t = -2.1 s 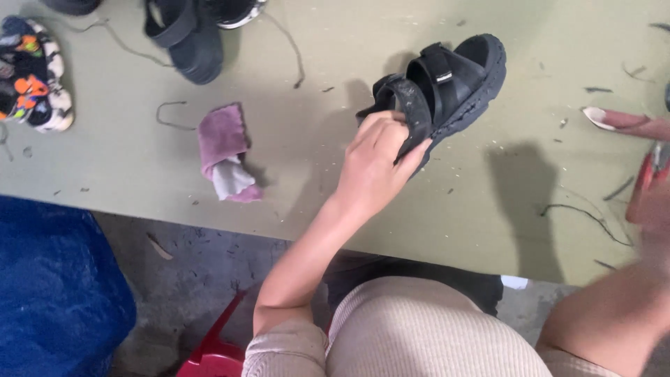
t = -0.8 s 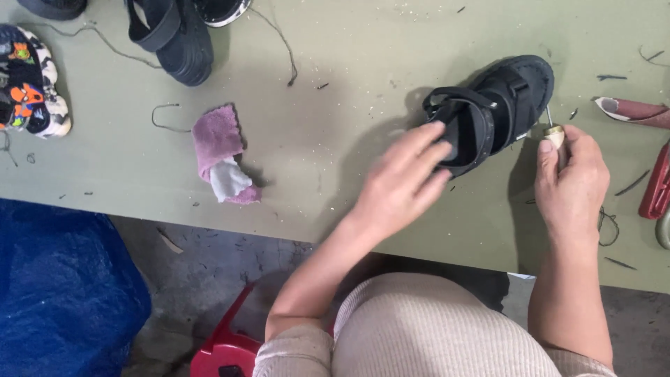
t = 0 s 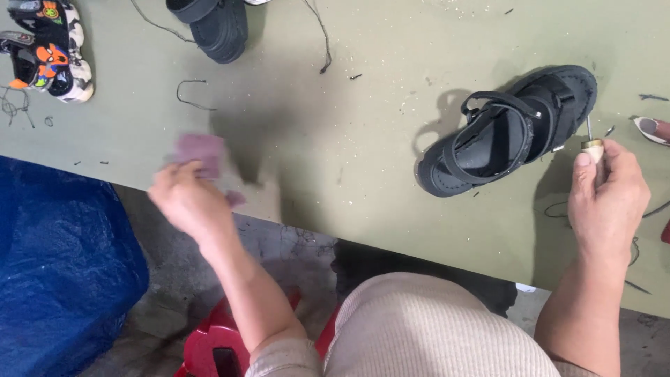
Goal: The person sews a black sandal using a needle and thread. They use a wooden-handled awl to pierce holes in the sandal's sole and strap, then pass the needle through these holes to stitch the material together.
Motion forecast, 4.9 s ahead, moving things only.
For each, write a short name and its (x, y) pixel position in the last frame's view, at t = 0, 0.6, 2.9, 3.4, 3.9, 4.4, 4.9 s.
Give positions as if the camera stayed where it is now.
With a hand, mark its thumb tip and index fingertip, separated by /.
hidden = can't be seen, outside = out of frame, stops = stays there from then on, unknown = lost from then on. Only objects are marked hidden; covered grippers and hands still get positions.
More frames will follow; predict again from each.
black strap sandal: (507, 131) (507, 131) (458, 118) (454, 119) (449, 119) (434, 116) (366, 98)
wooden-handled awl: (594, 152) (600, 153) hidden hidden hidden (654, 90) outside
pink and white cloth: (203, 159) (189, 118) (185, 146) stops
left hand: (195, 171)/(204, 163) (209, 137)/(194, 114) (450, 157)/(435, 151) (448, 158)/(432, 149) (444, 158)/(428, 148) (423, 150)/(415, 145) (359, 154)/(352, 153)

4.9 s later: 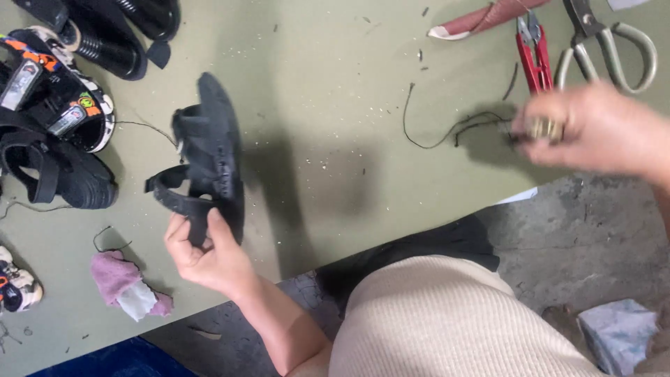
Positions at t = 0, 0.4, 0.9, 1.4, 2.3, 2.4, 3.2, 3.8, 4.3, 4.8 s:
black strap sandal: (207, 162) (199, 170) (197, 179) (109, 232) (143, 240) (164, 226) (279, 134) (275, 121) (290, 119) (298, 123)
wooden-handled awl: (542, 129) (519, 240) (545, 101) (447, 43) (389, 20) (417, 2) (341, 187) (346, 174) (342, 174) (367, 172)
reddish sandpaper roll: (487, 17) (487, 17) (487, 17) (411, 22) (382, 51) (408, 38) (428, 28) stops
left hand: (213, 214)/(199, 220) (204, 217)/(195, 230) (206, 223)/(197, 232) (141, 290)/(126, 310) (164, 296)/(149, 306) (176, 284)/(161, 294) (270, 174)/(261, 178) (243, 173)/(206, 150) (277, 194)/(244, 169) (285, 191)/(270, 172)
right hand: (525, 146)/(524, 143) (524, 255)/(528, 255) (513, 115)/(524, 92) (423, 54)/(428, 17) (378, 38)/(382, 42) (403, 24)/(398, 18) (347, 189)/(323, 165) (347, 179)/(328, 155) (345, 178)/(326, 153) (369, 177)/(351, 152)

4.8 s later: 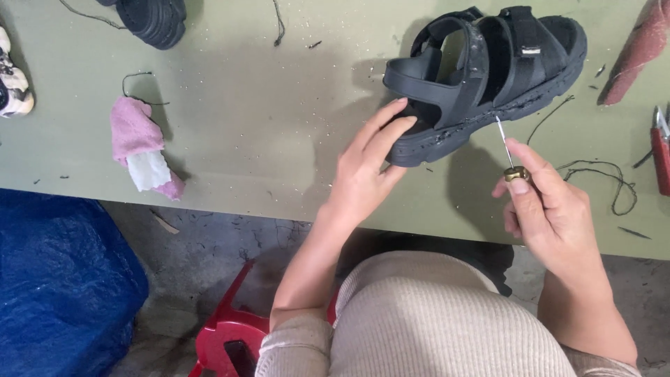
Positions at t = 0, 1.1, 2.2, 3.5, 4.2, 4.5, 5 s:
black strap sandal: (482, 84) (497, 100) (486, 86) (457, 96) (455, 91) stops
wooden-handled awl: (517, 177) (480, 220) (537, 194) (573, 97) (551, 187) (553, 181) (559, 178)
left hand: (402, 147)/(412, 121) (424, 156)/(429, 135) (416, 151)/(403, 125) (497, 143)/(520, 92) (497, 144)/(521, 89) (495, 141)/(523, 89) (498, 134)/(518, 92)
right hand: (518, 183)/(510, 146) (481, 232)/(467, 194) (534, 202)/(533, 162) (552, 96)/(548, 70) (549, 196)/(537, 155) (550, 191)/(539, 147) (585, 204)/(534, 148)

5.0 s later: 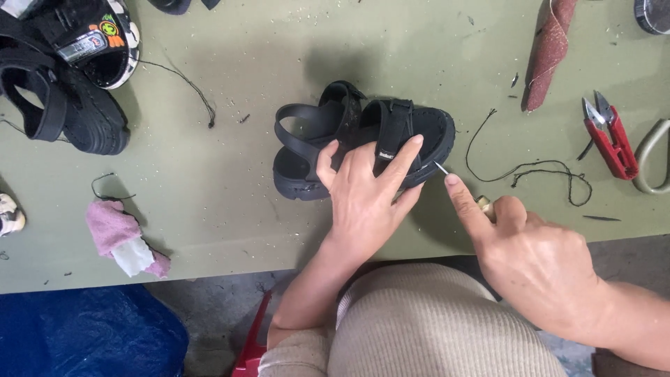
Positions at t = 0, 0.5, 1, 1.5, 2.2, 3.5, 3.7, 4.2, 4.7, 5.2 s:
black strap sandal: (363, 142) (363, 142) (362, 146) (365, 148) (362, 151) (360, 153) stops
wooden-handled awl: (484, 205) (454, 177) (450, 182) (455, 187) (459, 199) (463, 198) (446, 176) (457, 193) (463, 203) (452, 187)
left hand: (418, 174)/(417, 141) (419, 171)/(412, 147) (418, 177)/(410, 159) (419, 175)/(413, 164) (417, 177)/(409, 164) (413, 177)/(408, 165) (414, 177)/(410, 165) (417, 177)/(409, 165) (417, 178)/(409, 166) (412, 185)/(411, 171)
right hand: (515, 224)/(453, 182) (467, 221)/(452, 175) (464, 223)/(449, 177) (465, 214)/(445, 175) (461, 208)/(441, 175) (465, 199)/(443, 177) (459, 202)/(454, 181) (456, 204)/(438, 181) (461, 196)/(440, 175) (451, 209)/(442, 181)

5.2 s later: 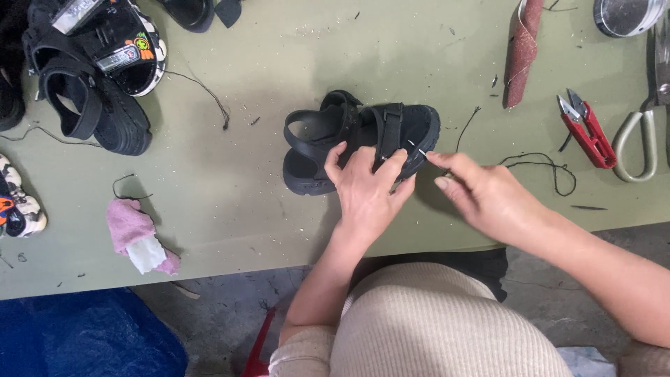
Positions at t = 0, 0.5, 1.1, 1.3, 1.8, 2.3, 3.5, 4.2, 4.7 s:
wooden-handled awl: (444, 172) (440, 178) (431, 192) (435, 197) (449, 197) stops
long black thread: (519, 157) (519, 157) (519, 157) (519, 157) (519, 157) (541, 160) (548, 125) (549, 95) (536, 126)
left hand: (407, 169)/(404, 153) (404, 167)/(404, 151) (395, 173)/(397, 152) (397, 169)/(397, 148) (398, 171)/(398, 148) (400, 171)/(400, 142) (406, 168)/(402, 139) (403, 169)/(398, 140) (412, 181)/(397, 145)
right hand: (442, 189)/(434, 164) (429, 183)/(425, 161) (440, 188)/(424, 176) (443, 182)/(421, 177) (465, 160)/(461, 150) (463, 145)/(468, 143) (621, 91)/(616, 101) (498, 168)/(498, 158) (444, 150)/(427, 137)

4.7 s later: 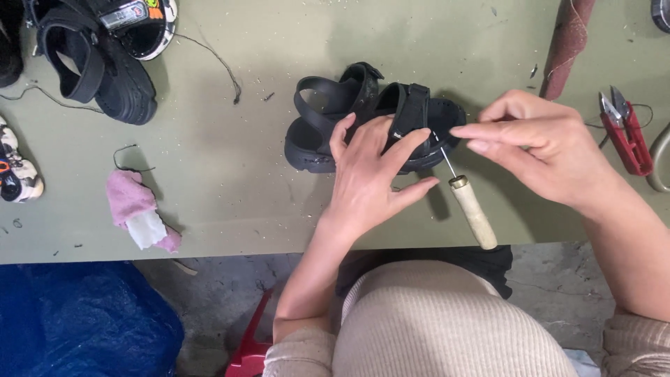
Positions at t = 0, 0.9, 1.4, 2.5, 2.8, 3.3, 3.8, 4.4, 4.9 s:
long black thread: (591, 124) (632, 115) (628, 108) (652, 102) outside (515, 90) (519, 83) (487, 121) (477, 121)
left hand: (434, 175)/(424, 134) (442, 148)/(430, 123) (440, 144)/(429, 122) (433, 127)/(436, 130) (430, 127)/(434, 132) (429, 128)/(434, 134) (426, 131)/(431, 138) (440, 131)/(439, 138) (426, 134)/(435, 139)
right hand: (476, 143)/(459, 128) (460, 121)/(460, 89) (466, 121)/(466, 84) (473, 106)/(466, 110) (485, 86)/(481, 98) (478, 106)/(476, 104) (484, 92)/(481, 93) (459, 115)/(456, 114) (436, 110)/(434, 112)

